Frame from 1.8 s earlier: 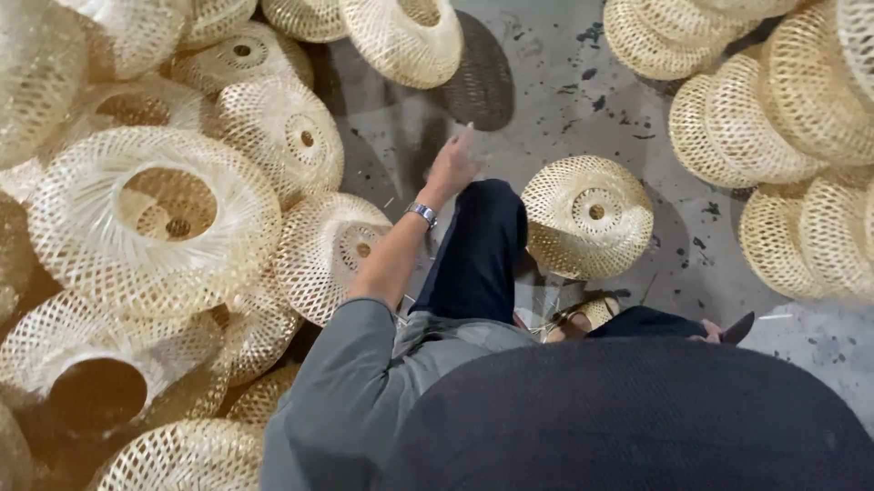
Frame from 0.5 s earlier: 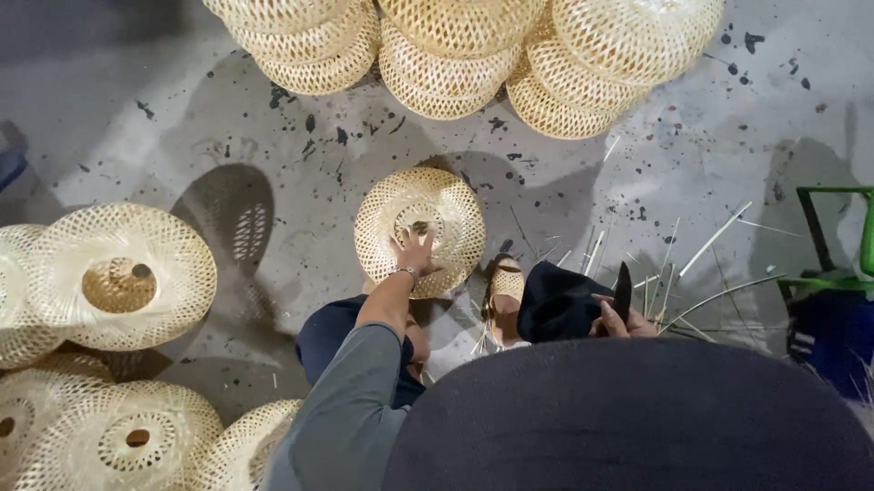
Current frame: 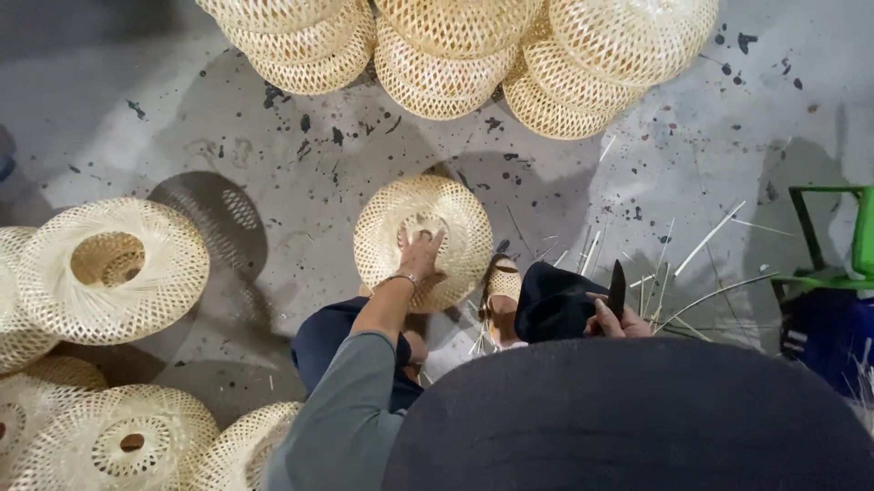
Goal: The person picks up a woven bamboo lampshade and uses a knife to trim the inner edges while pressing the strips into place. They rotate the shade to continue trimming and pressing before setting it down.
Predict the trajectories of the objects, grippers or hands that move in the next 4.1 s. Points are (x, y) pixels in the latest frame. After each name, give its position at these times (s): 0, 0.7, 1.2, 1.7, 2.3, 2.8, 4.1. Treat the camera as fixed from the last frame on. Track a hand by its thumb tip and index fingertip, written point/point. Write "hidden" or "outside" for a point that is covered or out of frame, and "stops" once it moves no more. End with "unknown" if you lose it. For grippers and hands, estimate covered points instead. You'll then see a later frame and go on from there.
woven bamboo lampshade: (423, 243) (460, 235) (498, 358) outside outside outside outside
knife with wooden handle: (616, 296) (610, 308) (676, 474) outside outside outside outside
left hand: (444, 277)/(439, 230) (375, 207)/(393, 160) (364, 248)/(398, 216) (377, 301)/(405, 251) (388, 479)/(353, 359) outside/(456, 473) (431, 490)/(451, 376)
right hand: (603, 304)/(594, 297) (592, 291)/(580, 279) (591, 337)/(571, 299) (601, 461)/(578, 450) (533, 471)/(532, 482) outside (656, 397)/(637, 394)

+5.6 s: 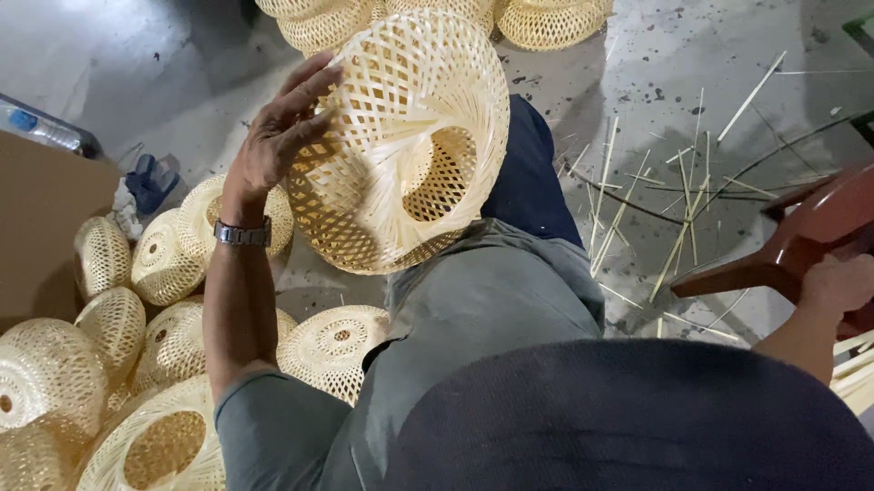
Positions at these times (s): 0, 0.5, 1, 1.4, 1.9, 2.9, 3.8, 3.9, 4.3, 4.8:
woven bamboo lampshade: (400, 142) (395, 150) (403, 153) (385, 157) (361, 157) (379, 152) (380, 140) stops
left hand: (331, 118)/(339, 73) (330, 125)/(338, 80) (364, 174)/(360, 101) (362, 199)/(340, 124) (332, 186)/(312, 120) (314, 133)/(326, 84) (294, 103)/(310, 67) (292, 96)/(308, 56) (298, 94)/(304, 65) (294, 103)/(307, 85)

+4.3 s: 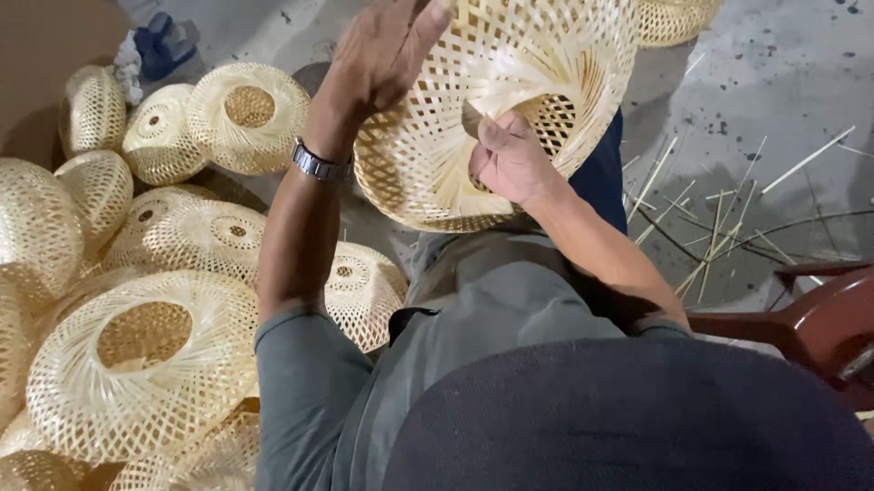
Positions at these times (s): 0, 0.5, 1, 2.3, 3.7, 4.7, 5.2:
left hand: (438, 14)/outside (429, 23)/(434, 8) (432, 37)/(438, 17) (452, 66)/outside (460, 92)/outside (458, 93)/outside (456, 64)/outside
right hand: (489, 130)/(499, 139) (485, 121)/(476, 110) (481, 120)/(475, 105) (493, 125)/(501, 110) (519, 127)/(530, 136) (521, 102)/(495, 99) (474, 151)/(464, 107)

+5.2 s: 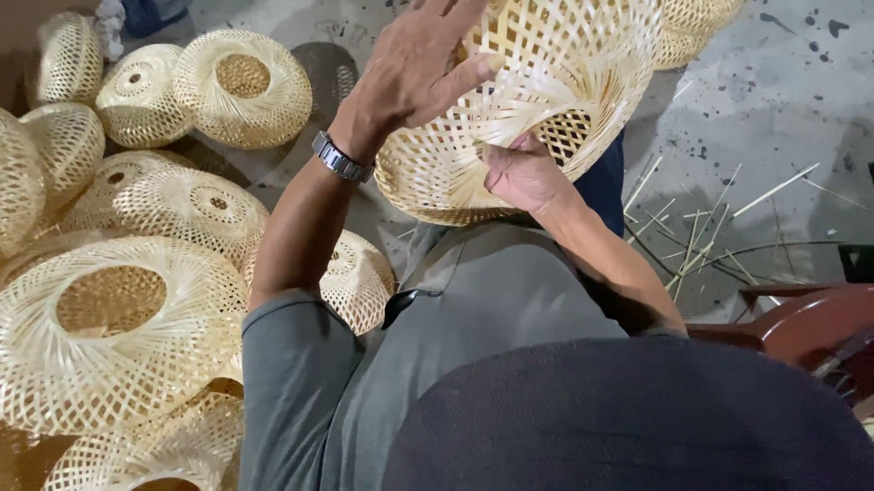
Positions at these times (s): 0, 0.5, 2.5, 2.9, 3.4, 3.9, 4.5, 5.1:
woven bamboo lampshade: (516, 95) (501, 95) (507, 104) (510, 108) (506, 108) (509, 107) (502, 107) (496, 103)
left hand: (489, 59)/outside outside (492, 14)/outside (476, 44)/outside (478, 52)/outside (468, 48)/outside (450, 46)/outside (466, 53)/outside
right hand: (488, 150)/(484, 106) (536, 93)/(517, 71) (545, 82)/(516, 88) (580, 98)/(526, 81) (555, 92)/(522, 77) (492, 135)/(486, 97) (478, 185)/(482, 176) (504, 110)/(527, 104)

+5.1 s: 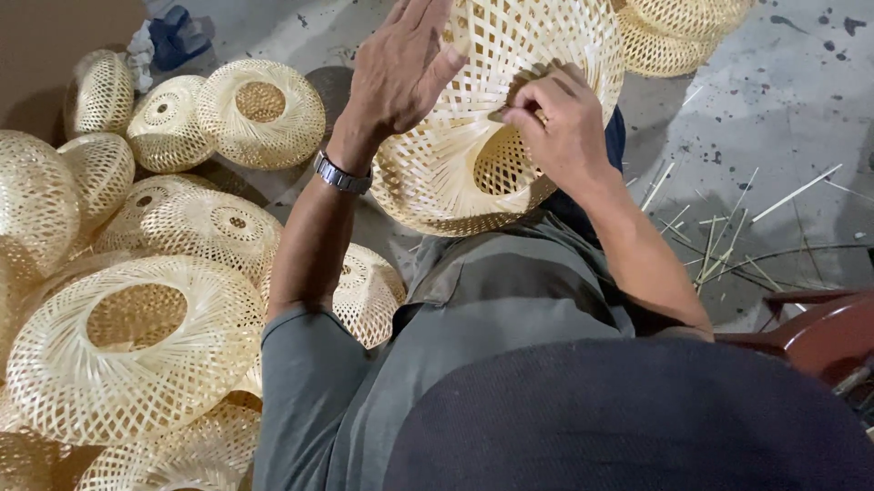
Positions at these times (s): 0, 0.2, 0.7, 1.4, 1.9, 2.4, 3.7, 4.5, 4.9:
left hand: (462, 59)/outside (462, 59)/outside (445, 56)/(427, 63) (442, 53)/outside (448, 62)/outside (443, 59)/outside (442, 41)/(442, 2) (457, 47)/outside (464, 54)/(439, 5)
right hand: (503, 113)/(525, 107) (485, 112)/(508, 115) (465, 91)/(479, 102) (518, 97)/(522, 76) (490, 79)/(496, 83) (474, 106)/(480, 107) (434, 145)/(447, 158) (469, 149)/(469, 144) (469, 148)/(461, 125)

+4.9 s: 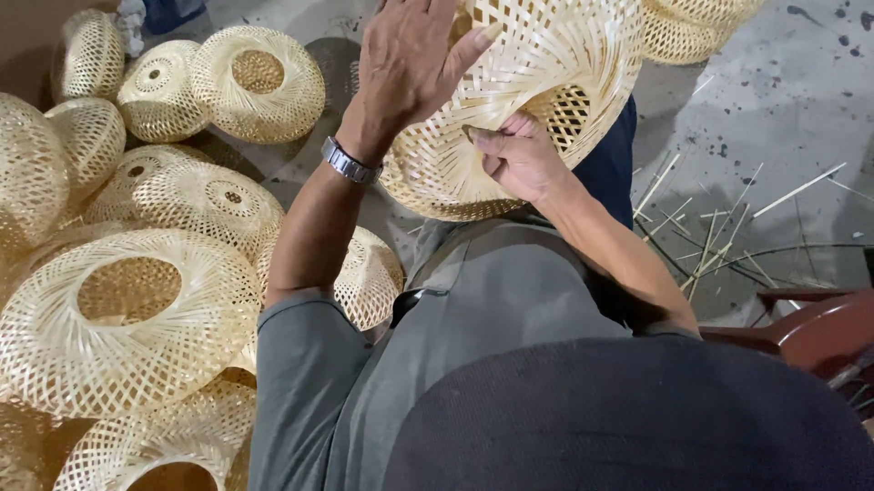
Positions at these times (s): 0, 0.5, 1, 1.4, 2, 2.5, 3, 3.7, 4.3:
left hand: (483, 38)/outside (448, 30)/outside (430, 12)/outside (434, 26)/outside (408, 20)/outside (418, 30)/outside (425, 37)/outside (430, 41)/outside (429, 43)/outside
right hand: (481, 138)/(474, 114) (491, 132)/(493, 126) (490, 89)/(480, 53) (541, 63)/(507, 36) (497, 90)/(479, 56) (499, 89)/(476, 56) (557, 56)/(522, 42) (546, 45)/(567, 28) (533, 36)/(548, 30)

